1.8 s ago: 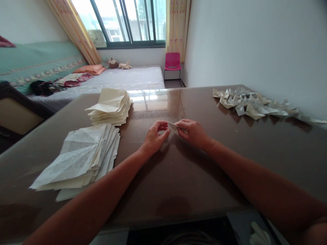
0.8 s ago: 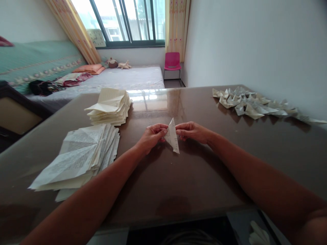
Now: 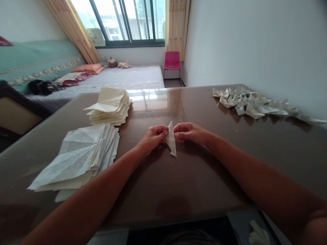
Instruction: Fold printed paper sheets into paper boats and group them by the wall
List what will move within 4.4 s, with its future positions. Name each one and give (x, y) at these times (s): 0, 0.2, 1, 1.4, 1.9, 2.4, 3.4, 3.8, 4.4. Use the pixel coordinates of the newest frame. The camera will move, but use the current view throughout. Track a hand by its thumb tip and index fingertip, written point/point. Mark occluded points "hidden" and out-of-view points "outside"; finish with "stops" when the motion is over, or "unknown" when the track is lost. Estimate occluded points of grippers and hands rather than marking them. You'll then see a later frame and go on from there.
left hand: (173, 133)/(171, 132) (173, 132)/(172, 132) (168, 134)/(173, 125) (166, 137)/(169, 132) (163, 142)/(167, 138) (163, 142)/(174, 144) (161, 142)/(165, 138) (164, 148)/(177, 142) (167, 154)/(175, 152)
right hand: (176, 137)/(173, 135) (175, 136)/(173, 135) (176, 134)/(178, 132) (179, 135)/(179, 132) (180, 140)/(175, 139) (181, 141)/(176, 143) (178, 140)/(178, 141) (174, 132)/(171, 130) (171, 135)/(170, 135)

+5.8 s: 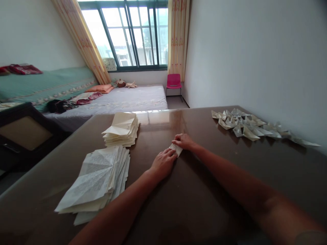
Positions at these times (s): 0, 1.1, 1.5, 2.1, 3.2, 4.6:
folded printed paper: (176, 149) (175, 149) (177, 149) (177, 149) (176, 150) (178, 156)
left hand: (174, 159)/(179, 156) (169, 157)/(176, 153) (171, 152)/(173, 149) (171, 151)/(171, 152) (171, 147)/(170, 147) (175, 154)/(177, 148)
right hand: (173, 143)/(175, 144) (181, 159)/(173, 149) (182, 153)/(177, 146) (183, 149)/(180, 149) (180, 145)/(183, 147) (180, 152)/(181, 151)

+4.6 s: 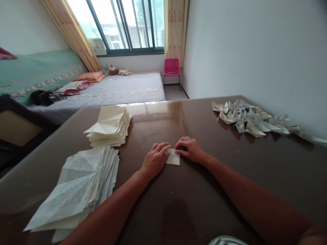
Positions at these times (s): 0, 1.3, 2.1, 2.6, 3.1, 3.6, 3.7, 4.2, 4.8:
folded printed paper: (173, 157) (171, 149) stops
left hand: (169, 155)/(172, 148) (167, 153)/(169, 150) (168, 149)/(168, 152) (167, 148)/(165, 151) (170, 153)/(176, 148) (170, 157)/(177, 150) (171, 157)/(176, 150) (171, 156)/(177, 151) (167, 152)/(170, 148)
right hand: (176, 151)/(177, 150) (177, 150)/(177, 150) (180, 151)/(180, 150) (177, 146)/(181, 148) (177, 146)/(182, 149) (179, 149)/(185, 147) (179, 148)/(184, 146) (178, 147)/(179, 147) (176, 149)/(178, 147)

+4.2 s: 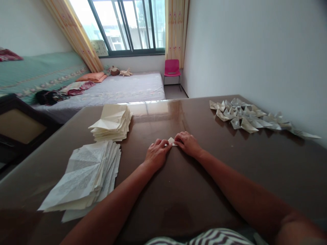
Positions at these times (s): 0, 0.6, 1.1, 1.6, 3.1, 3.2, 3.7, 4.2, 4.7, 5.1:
left hand: (169, 150)/(174, 145) (165, 146)/(169, 143) (166, 145)/(169, 141) (166, 144)/(168, 138) (168, 149)/(168, 139) (166, 149)/(167, 141) (165, 148)/(164, 143) (165, 147)/(166, 146) (163, 151)/(168, 150) (168, 157)/(174, 151)
right hand: (175, 142)/(177, 143) (174, 144)/(175, 142) (176, 145)/(175, 143) (172, 152)/(168, 142) (173, 148)/(166, 136) (173, 148)/(168, 138) (175, 147)/(175, 146) (173, 147)/(172, 145) (178, 150)/(171, 149) (180, 149)/(171, 149)

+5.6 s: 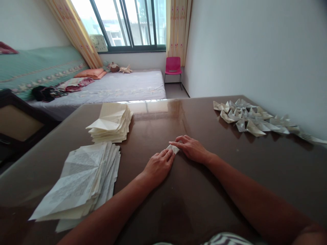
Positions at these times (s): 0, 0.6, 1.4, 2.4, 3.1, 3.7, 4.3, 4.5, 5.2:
folded printed paper: (173, 149) (172, 149) (171, 149) (172, 147) (172, 148) (170, 144) (172, 141) (172, 146) (173, 148)
left hand: (171, 161)/(175, 155) (169, 162)/(175, 154) (169, 153)/(170, 144) (169, 149)/(172, 146) (165, 145)/(168, 145) (161, 141)/(164, 141) (160, 143)/(162, 143) (169, 152)/(170, 143) (170, 150)/(170, 148)
right hand: (180, 148)/(169, 145) (185, 150)/(175, 154) (174, 152)/(175, 145) (176, 147)/(174, 149) (177, 144)/(176, 146) (180, 143)/(180, 144) (182, 142)/(186, 142) (181, 145)/(183, 145) (180, 150)/(181, 148)

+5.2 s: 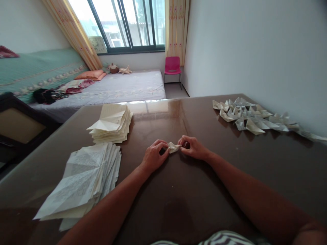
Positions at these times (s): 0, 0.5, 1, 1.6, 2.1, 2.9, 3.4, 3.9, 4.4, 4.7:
left hand: (170, 149)/(170, 148) (172, 156)/(171, 149) (166, 148)/(164, 150) (172, 153)/(171, 148) (173, 148)/(173, 149) (174, 154)/(172, 146) (173, 151)/(175, 152) (171, 152)/(171, 150) (173, 154)/(173, 148) (173, 149)/(173, 146)
right hand: (180, 149)/(181, 148) (176, 154)/(176, 149) (179, 147)/(182, 148) (178, 150)/(181, 150) (177, 141)/(178, 148) (176, 150)/(178, 151) (176, 151)/(175, 150) (177, 152)/(174, 148) (178, 146)/(177, 149) (176, 146)/(177, 148)

